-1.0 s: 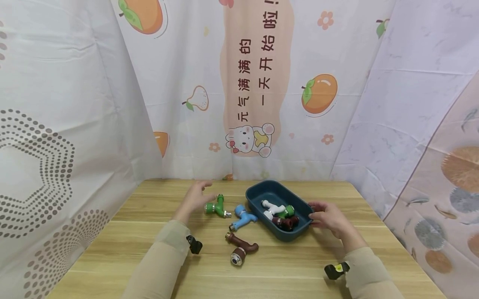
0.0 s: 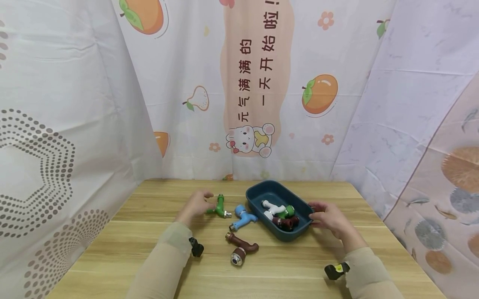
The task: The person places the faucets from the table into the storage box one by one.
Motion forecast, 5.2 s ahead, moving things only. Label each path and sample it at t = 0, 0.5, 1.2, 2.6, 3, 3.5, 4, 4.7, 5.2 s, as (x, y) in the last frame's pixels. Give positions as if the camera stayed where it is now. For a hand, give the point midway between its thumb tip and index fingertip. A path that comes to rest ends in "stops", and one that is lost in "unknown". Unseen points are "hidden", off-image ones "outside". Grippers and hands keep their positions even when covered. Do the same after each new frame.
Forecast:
green faucet: (219, 208) (219, 208) (219, 207) (218, 204) (218, 201) (221, 199) (224, 195) (230, 191) (234, 190)
left hand: (212, 202) (212, 206) (211, 209) (210, 206) (210, 203) (212, 200) (216, 196) (222, 191) (225, 191)

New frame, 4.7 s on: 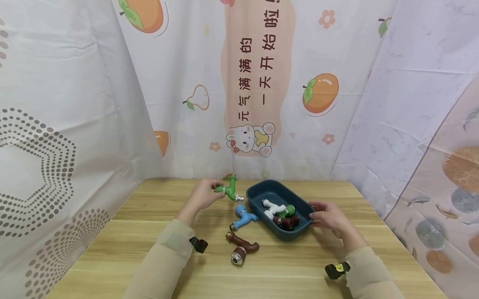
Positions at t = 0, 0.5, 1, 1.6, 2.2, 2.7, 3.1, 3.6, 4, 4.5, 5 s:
green faucet: (231, 190) (234, 189) (238, 189) (240, 187) (247, 185) (253, 184) (259, 184) (265, 185) (270, 187) (273, 190) (275, 195)
left hand: (222, 191) (225, 190) (230, 190) (232, 187) (239, 185) (246, 185) (252, 185) (259, 185) (265, 187) (267, 191) (270, 194)

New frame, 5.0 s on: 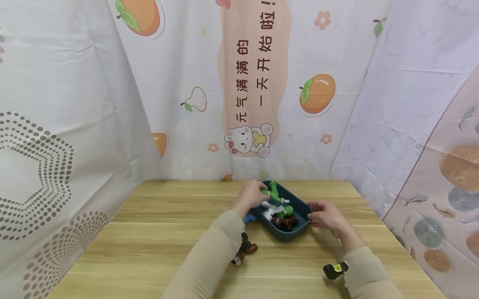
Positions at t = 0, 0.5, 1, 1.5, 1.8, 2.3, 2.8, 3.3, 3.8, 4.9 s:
green faucet: (273, 195) (269, 200) (264, 201) stops
left hand: (268, 195) (266, 194) (263, 189) (258, 188) (255, 190) (250, 196) (243, 205) (239, 212) (237, 221) (232, 238)

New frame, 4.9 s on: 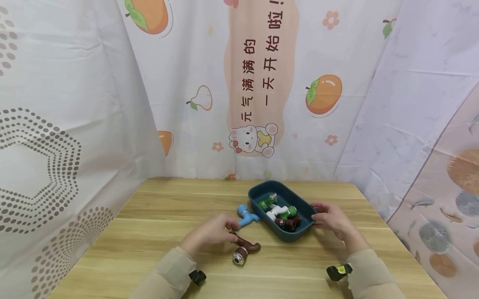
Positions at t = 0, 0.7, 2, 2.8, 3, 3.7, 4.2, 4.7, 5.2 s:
brown faucet: (244, 247) (244, 246) (244, 246) (247, 244) (248, 241) (245, 226) (238, 216) stops
left hand: (236, 237) (236, 241) (235, 245) (238, 244) (239, 242) (235, 227) (227, 217) stops

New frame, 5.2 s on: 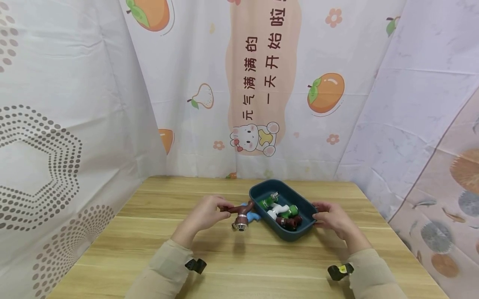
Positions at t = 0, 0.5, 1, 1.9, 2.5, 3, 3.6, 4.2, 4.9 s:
brown faucet: (242, 213) (248, 208) (256, 203) (273, 197) (283, 197) (290, 199) (294, 203) (296, 205) (298, 214)
left hand: (230, 213) (237, 210) (245, 204) (261, 198) (271, 199) (278, 202) (281, 206) (283, 207) (280, 203)

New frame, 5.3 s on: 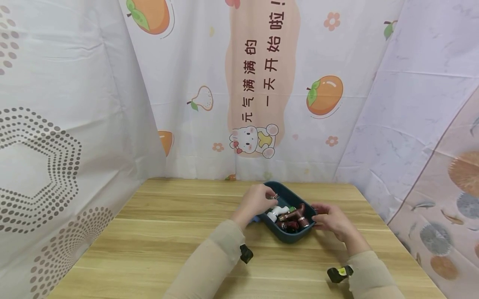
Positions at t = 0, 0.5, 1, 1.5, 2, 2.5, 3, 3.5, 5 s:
left hand: (276, 201) (274, 195) (271, 190) (262, 186) (252, 187) (247, 192) (244, 200) (242, 208) (243, 215)

